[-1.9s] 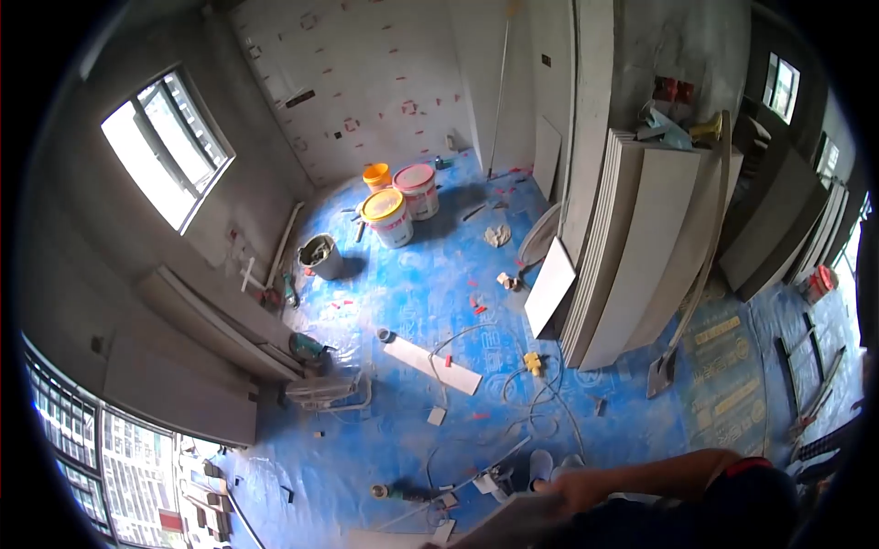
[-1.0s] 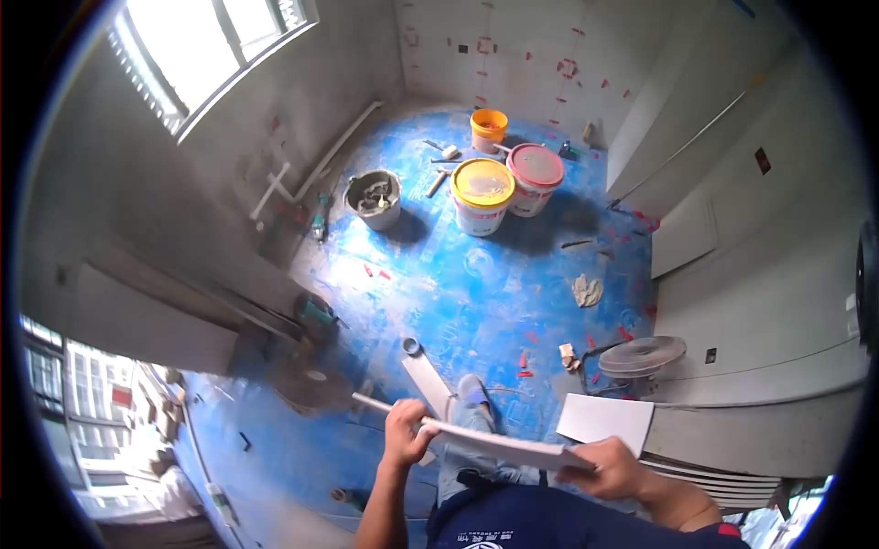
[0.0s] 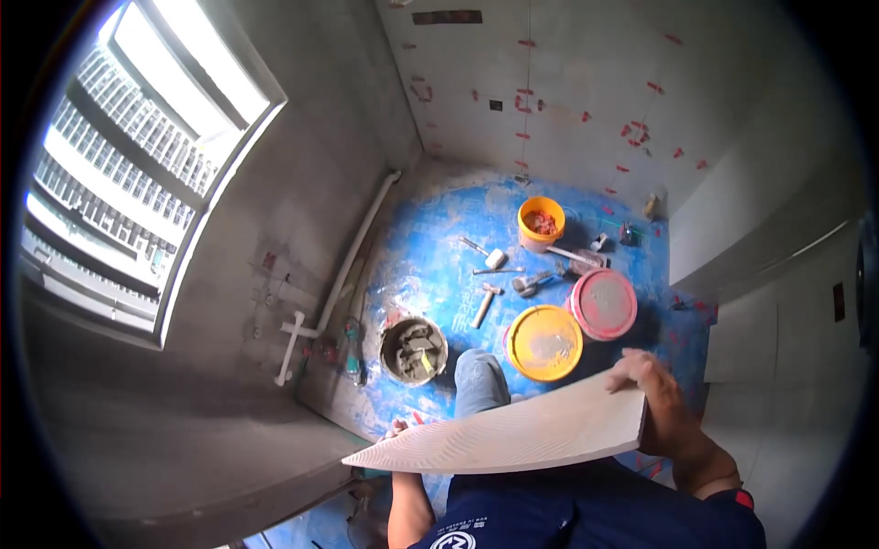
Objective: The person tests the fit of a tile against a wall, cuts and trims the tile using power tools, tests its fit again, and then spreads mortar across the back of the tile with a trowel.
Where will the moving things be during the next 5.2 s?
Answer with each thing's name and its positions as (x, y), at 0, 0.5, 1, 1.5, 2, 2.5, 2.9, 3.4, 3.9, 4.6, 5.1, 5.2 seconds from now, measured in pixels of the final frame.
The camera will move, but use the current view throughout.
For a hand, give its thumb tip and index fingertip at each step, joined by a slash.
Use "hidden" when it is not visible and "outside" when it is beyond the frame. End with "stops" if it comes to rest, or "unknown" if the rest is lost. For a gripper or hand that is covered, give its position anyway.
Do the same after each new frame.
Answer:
large rectangular tile: (515, 434) (419, 220) (366, 99) (358, 118) (368, 143) (376, 139) (390, 132) (395, 131) stops
left hand: (400, 428)/(390, 421) (344, 306)/(342, 291) (269, 163)/(284, 159) (315, 100)/(315, 114) (357, 118)/(354, 126) (378, 127)/(373, 132) (392, 125)/(386, 125) (396, 126)/(390, 127) stops
right hand: (607, 414)/(618, 387) (430, 119)/(444, 108) (431, 51)/(433, 61) (417, 115)/(407, 129) (423, 155)/(413, 165) (411, 176)/(399, 179) (412, 167)/(404, 168) (414, 165)/(409, 167) stops

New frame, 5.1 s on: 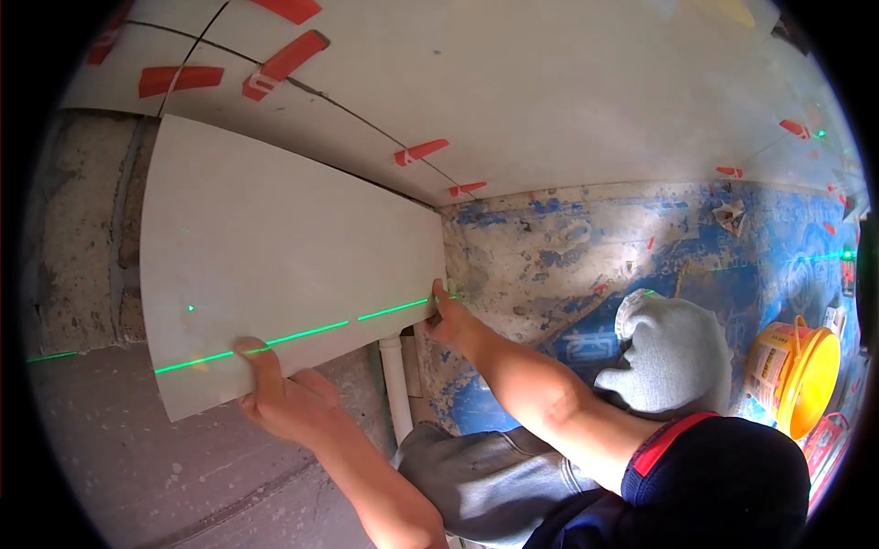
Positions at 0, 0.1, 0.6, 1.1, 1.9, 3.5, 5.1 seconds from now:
large rectangular tile: (291, 254) (290, 255) (290, 250) (292, 248) (284, 244) (313, 248) (321, 301)
left hand: (246, 337)/(237, 331) (240, 333)/(232, 329) (224, 324)/(229, 333) (232, 318)/(226, 318) (232, 315)/(243, 326) (246, 319)/(258, 347) (251, 355)/(276, 364)
right hand: (438, 278)/(425, 291) (437, 276)/(424, 290) (434, 273)/(421, 285) (433, 270)/(420, 283) (432, 266)/(422, 279) (468, 279)/(465, 296) (757, 518)/(751, 511)

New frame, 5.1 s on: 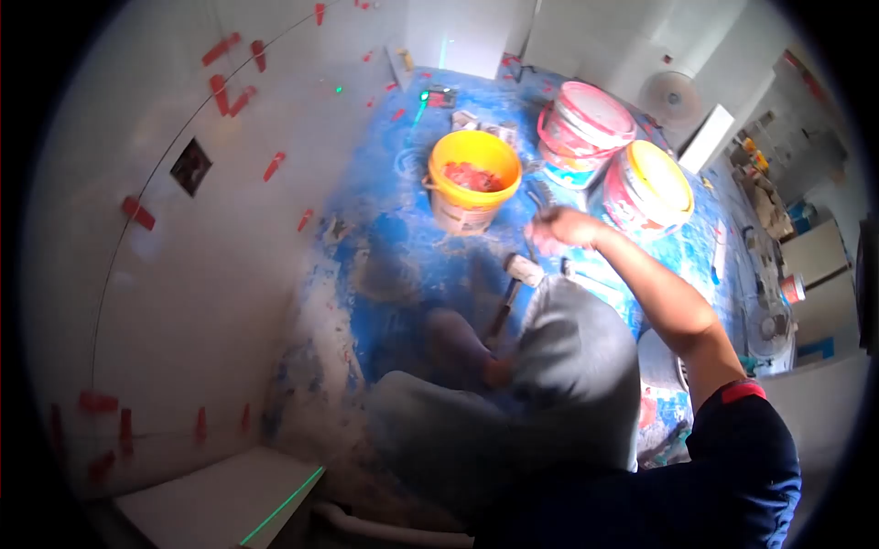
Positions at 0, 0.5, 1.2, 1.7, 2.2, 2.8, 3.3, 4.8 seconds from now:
large rectangular tile: (227, 501) (276, 525) (358, 439) (421, 359) (411, 309) (447, 245) (449, 250) (477, 232)
small orange bucket of red wedges: (472, 181) (472, 181) (472, 181) (472, 181) (469, 176) (464, 231) (458, 288) (458, 288)
left hand: (231, 547)/outside (340, 545)/(317, 544) (354, 485)/(352, 476) (368, 431)/(376, 411) (383, 415)/(370, 407) (405, 308)/(402, 294) (443, 288)/(450, 295) (457, 244)/(436, 219)
right hand: (531, 225)/(531, 233) (288, 545)/(258, 473) (374, 455)/(360, 410) (529, 249)/(489, 259) (485, 193)/(485, 199) (577, 182)/(545, 202) (542, 231)/(545, 246) (694, 344)/(695, 338)

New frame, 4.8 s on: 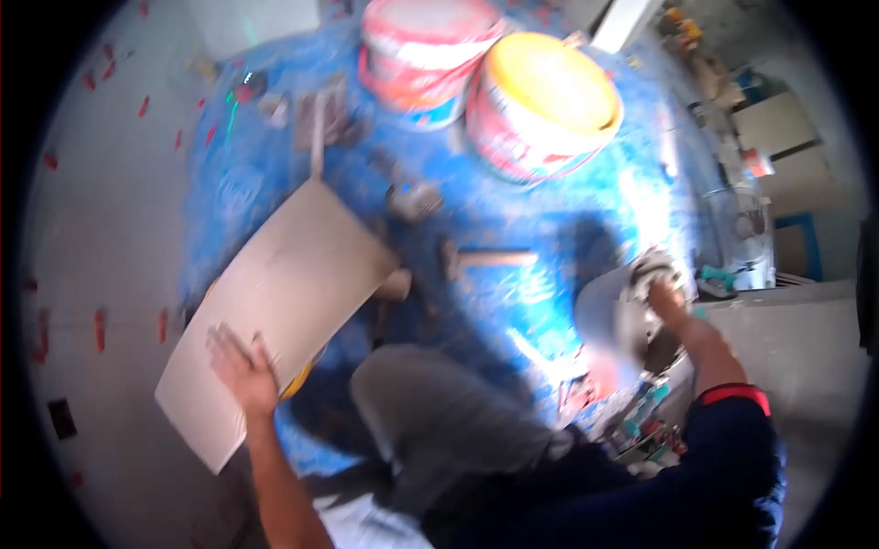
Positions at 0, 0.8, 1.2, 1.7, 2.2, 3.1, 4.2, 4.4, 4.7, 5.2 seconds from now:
large rectangular tile: (275, 309) (271, 310) (275, 312) (252, 313) (260, 321) (261, 310) (231, 391) (234, 374) (260, 317) (254, 313)
trowel with yellow-green handle: (659, 285) (681, 320) (697, 294) (667, 310) (639, 317) (666, 311) (474, 192) (613, 210) (683, 305) (654, 317)
left hand: (255, 345)/(219, 331) (256, 340)/(220, 326) (229, 380)/(210, 359) (209, 466)/(204, 457) (223, 459)/(217, 450) (207, 443)/(217, 433) (230, 470)/(205, 475) (232, 462)/(216, 471) (242, 458)/(236, 462) (218, 455)/(225, 444)
right hand: (653, 297)/(653, 287) (700, 335)/(704, 335) (708, 317)/(710, 318) (672, 318)/(673, 318) (644, 312)/(638, 321) (679, 334)/(684, 323) (548, 247)/(559, 254) (645, 248)/(650, 265) (696, 319)/(707, 324) (667, 322)/(672, 324)

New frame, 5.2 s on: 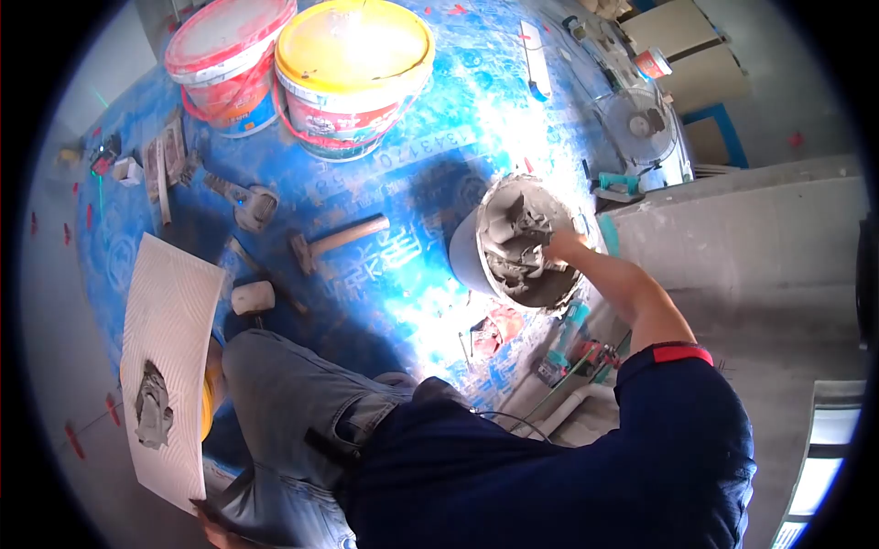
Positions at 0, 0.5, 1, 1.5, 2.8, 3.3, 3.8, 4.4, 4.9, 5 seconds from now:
large rectangular tile: (168, 368) (169, 366) (167, 368) (165, 379) (169, 369) (172, 367) (166, 373) (162, 411) (162, 427) (161, 425)
trowel with yellow-green handle: (533, 247) (529, 235) (541, 240) (214, 263) (530, 255) (534, 238) (462, 218) (170, 483) (150, 405) (160, 438)
left hand: (192, 505)/(195, 494) (193, 513)/(190, 499) (192, 520)/(191, 502) (202, 514)/(201, 510) (200, 514)/(200, 501) (203, 518)/(199, 511) (201, 518)/(200, 511) (216, 519)/(210, 514) (207, 519)/(206, 516) (208, 519)/(207, 516)
right hand: (550, 249)/(558, 249) (523, 250)/(528, 263) (566, 257)/(566, 251) (306, 287)/(309, 275) (547, 263)/(558, 261) (537, 254)/(547, 268) (524, 259)/(519, 268) (197, 484)/(186, 451) (152, 392)/(178, 409) (162, 425)/(186, 446)

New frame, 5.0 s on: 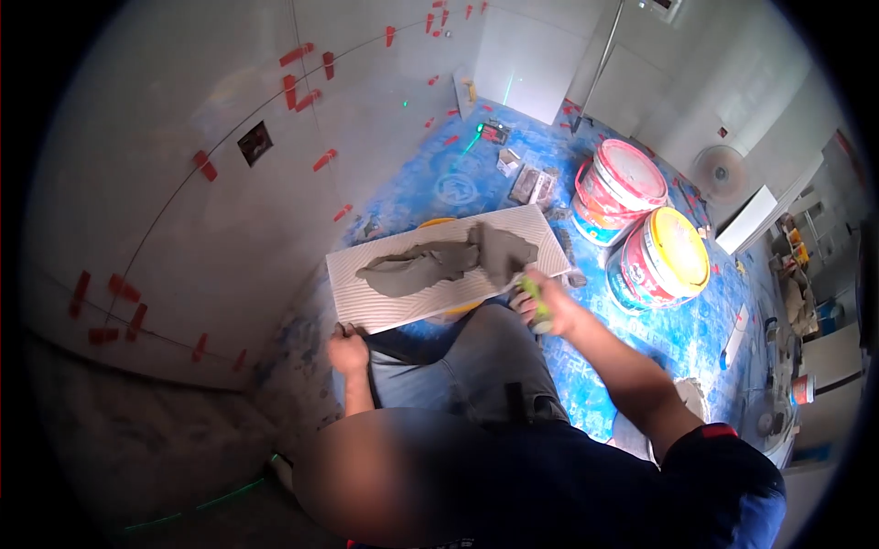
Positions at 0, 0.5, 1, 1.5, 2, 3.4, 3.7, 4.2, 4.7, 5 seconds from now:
trowel with yellow-green handle: (511, 265) (455, 277) (449, 270) (533, 256) (557, 265) (552, 189) (532, 209) (510, 198) (535, 187) (531, 223)
right hand: (525, 266)/(524, 288) (459, 300)/(481, 294) (465, 268)/(464, 290) (536, 254)/(543, 273) (560, 267)/(569, 282) (559, 206)/(572, 216) (550, 202)/(554, 218) (533, 205)/(541, 222) (541, 206)/(551, 213) (551, 220)/(543, 231)

